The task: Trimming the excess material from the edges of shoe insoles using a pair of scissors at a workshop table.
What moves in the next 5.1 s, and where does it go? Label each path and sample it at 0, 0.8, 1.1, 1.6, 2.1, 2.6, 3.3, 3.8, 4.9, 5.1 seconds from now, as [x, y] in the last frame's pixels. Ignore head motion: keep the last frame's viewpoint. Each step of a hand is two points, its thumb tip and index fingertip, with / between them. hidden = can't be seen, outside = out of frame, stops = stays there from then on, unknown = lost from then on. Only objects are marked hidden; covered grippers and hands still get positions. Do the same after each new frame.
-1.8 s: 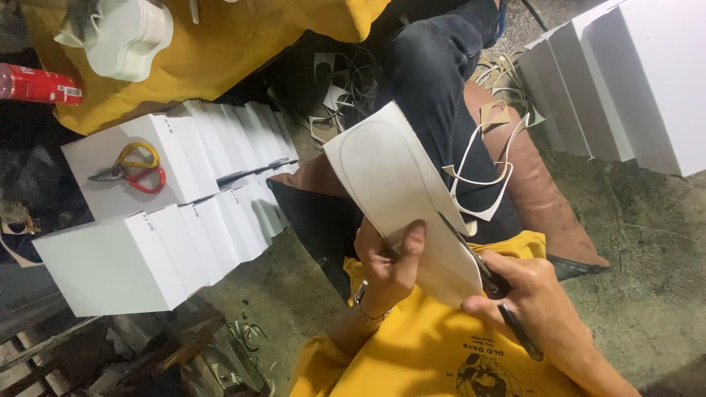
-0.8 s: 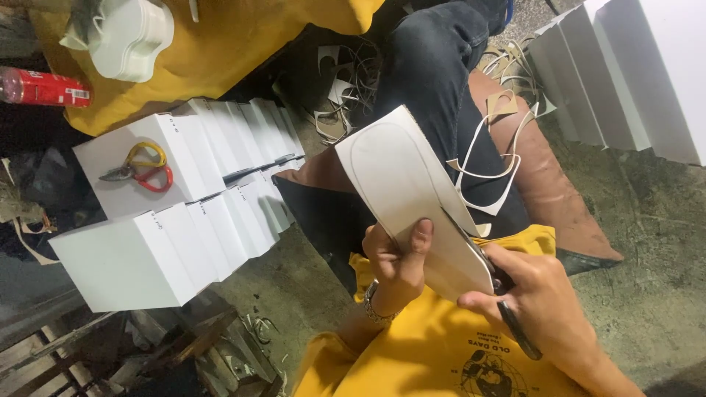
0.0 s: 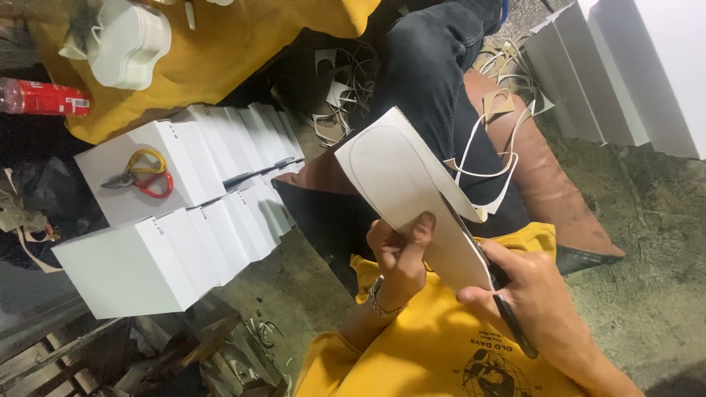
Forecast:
white insole cut from a traced sheet: [414, 203] [420, 202] [419, 201] [423, 203] [428, 202] [431, 202] [442, 209] [441, 209] [445, 227] [441, 227]
large black scissors: [492, 271] [487, 261] [488, 259] [488, 255] [489, 253] [488, 247] [495, 240] [500, 251] [506, 246] [507, 249]
left hand: [430, 224]/[420, 210] [441, 222]/[440, 204] [438, 222]/[436, 199] [441, 222]/[440, 199] [445, 226]/[440, 202] [448, 224]/[448, 207] [455, 229]/[457, 210] [434, 209]/[428, 183] [455, 224]/[456, 206] [452, 225]/[455, 212]
right hand: [457, 296]/[471, 272] [454, 283]/[501, 275] [455, 283]/[498, 272] [453, 274]/[505, 269] [452, 272]/[506, 268] [451, 268]/[504, 264] [456, 266]/[497, 248] [460, 277]/[514, 270] [462, 277]/[524, 266] [464, 278]/[525, 268]

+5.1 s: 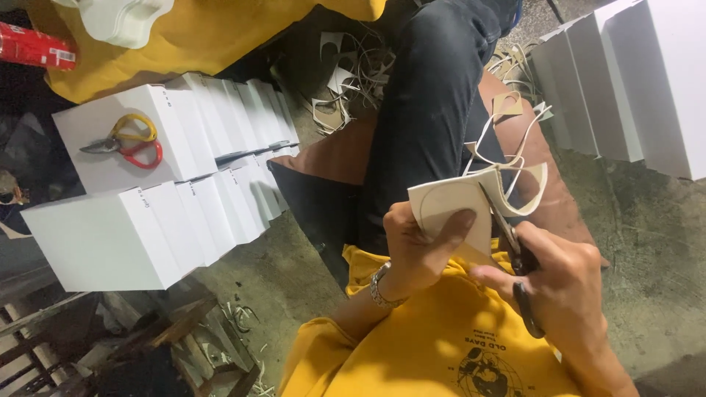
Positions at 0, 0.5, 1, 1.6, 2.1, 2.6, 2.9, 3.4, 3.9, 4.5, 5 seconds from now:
white insole cut from a traced sheet: [455, 221] [453, 225] [452, 228] [449, 232] [456, 233] [455, 233] [447, 232] [400, 212] [419, 207] [406, 217] [389, 210]
large black scissors: [515, 248] [515, 249] [521, 252] [524, 250] [535, 250] [539, 240] [538, 243] [548, 230] [507, 248] [517, 255] [519, 258]
left hand: [469, 219]/[469, 206] [470, 224]/[469, 215] [468, 231]/[470, 223] [470, 238]/[476, 230] [483, 246]/[489, 236] [484, 247]/[484, 235] [475, 248]/[478, 238] [363, 262]/[345, 185] [473, 215]/[449, 192] [475, 242]/[458, 212] [461, 244]/[452, 221]
right hand: [470, 274]/[531, 268] [471, 279]/[523, 265] [476, 283]/[535, 269] [480, 283]/[543, 271] [491, 291]/[558, 274] [493, 283]/[557, 255] [496, 287]/[557, 260] [500, 256]/[542, 242] [467, 272]/[504, 257] [470, 282]/[517, 258] [472, 286]/[524, 267]

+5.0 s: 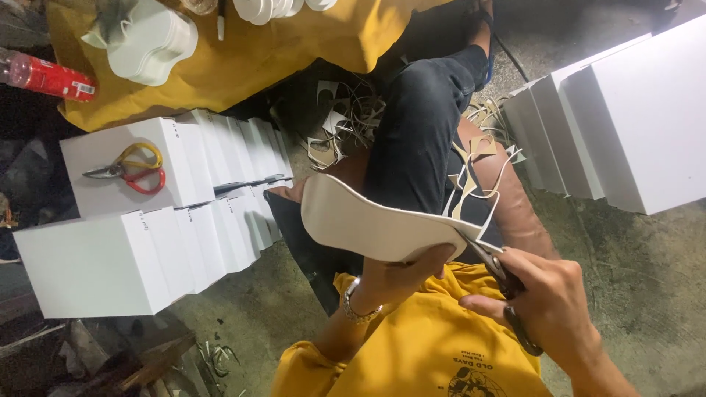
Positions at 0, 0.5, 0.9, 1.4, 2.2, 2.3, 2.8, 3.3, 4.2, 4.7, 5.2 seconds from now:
white insole cut from a traced sheet: [384, 227] [377, 220] [380, 217] [369, 210] [382, 208] [381, 208] [377, 210] [392, 220] [388, 219] [397, 224] [404, 223]
large black scissors: [501, 273] [501, 268] [500, 267] [497, 267] [493, 263] [492, 259] [489, 263] [489, 261] stops
left hand: [449, 258]/[440, 238] [447, 265]/[439, 232] [446, 272]/[446, 237] [437, 246]/[398, 209] [450, 255]/[430, 214] [450, 257]/[435, 220] [408, 225]/[394, 209] [421, 233]/[394, 211] [413, 228]/[387, 210] [423, 235]/[386, 216] [429, 236]/[408, 220]
right hand: [460, 301]/[506, 283] [465, 308]/[518, 287] [464, 310]/[514, 282] [461, 304]/[516, 282] [454, 306]/[518, 282] [454, 301]/[515, 279] [450, 299]/[504, 277] [449, 292]/[507, 278] [447, 298]/[507, 276] stops

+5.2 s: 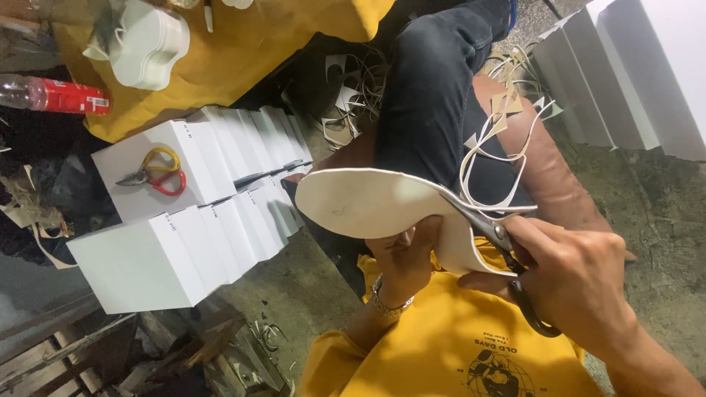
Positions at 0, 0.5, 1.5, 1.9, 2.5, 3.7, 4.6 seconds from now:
white insole cut from a traced sheet: [408, 207] [414, 205] [427, 209] [427, 208] [433, 211] [441, 218] [440, 219]
large black scissors: [503, 237] [503, 234] [511, 232] [516, 235] [523, 231] [529, 227] [522, 229]
left hand: [437, 219]/[412, 204] [445, 223]/[421, 196] [463, 236]/[441, 198] [462, 237]/[441, 197] [467, 240]/[451, 200] [473, 250]/[460, 210] [424, 210]/[389, 191]
right hand: [459, 282]/[520, 255] [458, 280]/[513, 241] [462, 296]/[520, 242] [466, 297]/[537, 251] [477, 295]/[534, 242] [485, 294]/[548, 243] [473, 287]/[542, 239]

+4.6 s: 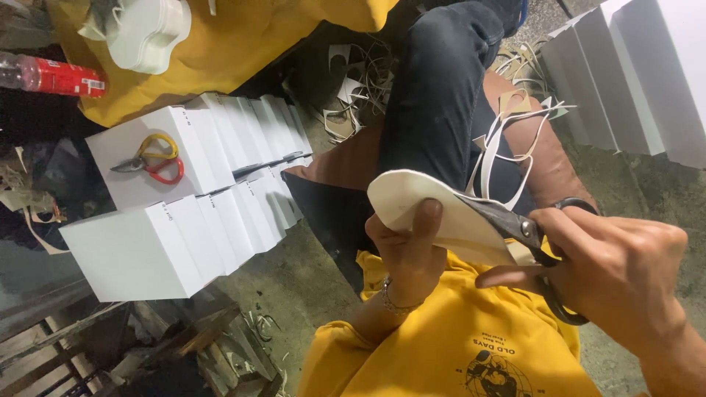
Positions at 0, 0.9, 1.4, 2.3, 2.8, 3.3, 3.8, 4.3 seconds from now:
white insole cut from a traced sheet: [447, 218] [439, 175] [418, 91] [229, 82] [196, 61] [198, 63] stops
large black scissors: [529, 232] [507, 194] [505, 165] [482, 172] [478, 159] [482, 157] stops
stack of small white insole pieces: [148, 33] [148, 33] [148, 33] [148, 33] [148, 33] [140, 28] [138, 25] [131, 21]
left hand: [431, 209]/[395, 188] [448, 168]/[418, 150] [417, 102]/[401, 85] [227, 84]/[198, 80] [183, 57]/[184, 48] [178, 35]/[176, 43] [178, 32]/[170, 40] [187, 33]/[174, 42]
right hand: [477, 288]/[549, 242] [475, 204]/[497, 219] [478, 166]/[471, 183] [465, 169]/[457, 178] [460, 163]/[454, 174] stops

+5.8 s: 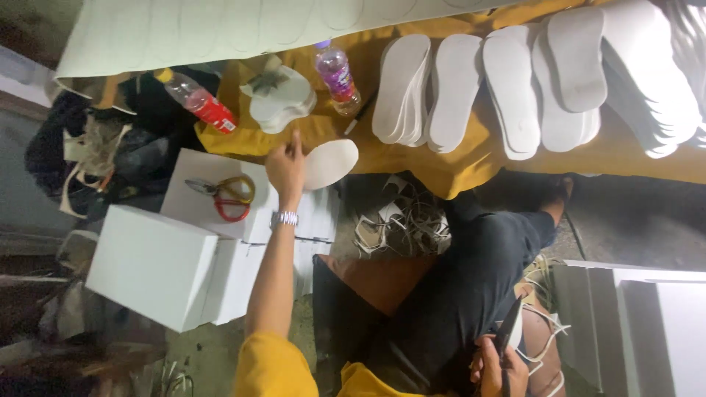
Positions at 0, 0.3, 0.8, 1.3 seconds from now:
white insole cut from a traced sheet: [314, 169] [281, 133] [311, 96] [334, 94]
left hand: [294, 131]/[296, 157] [265, 134]/[283, 133] [304, 83]/[304, 74] [341, 82]/[324, 61]

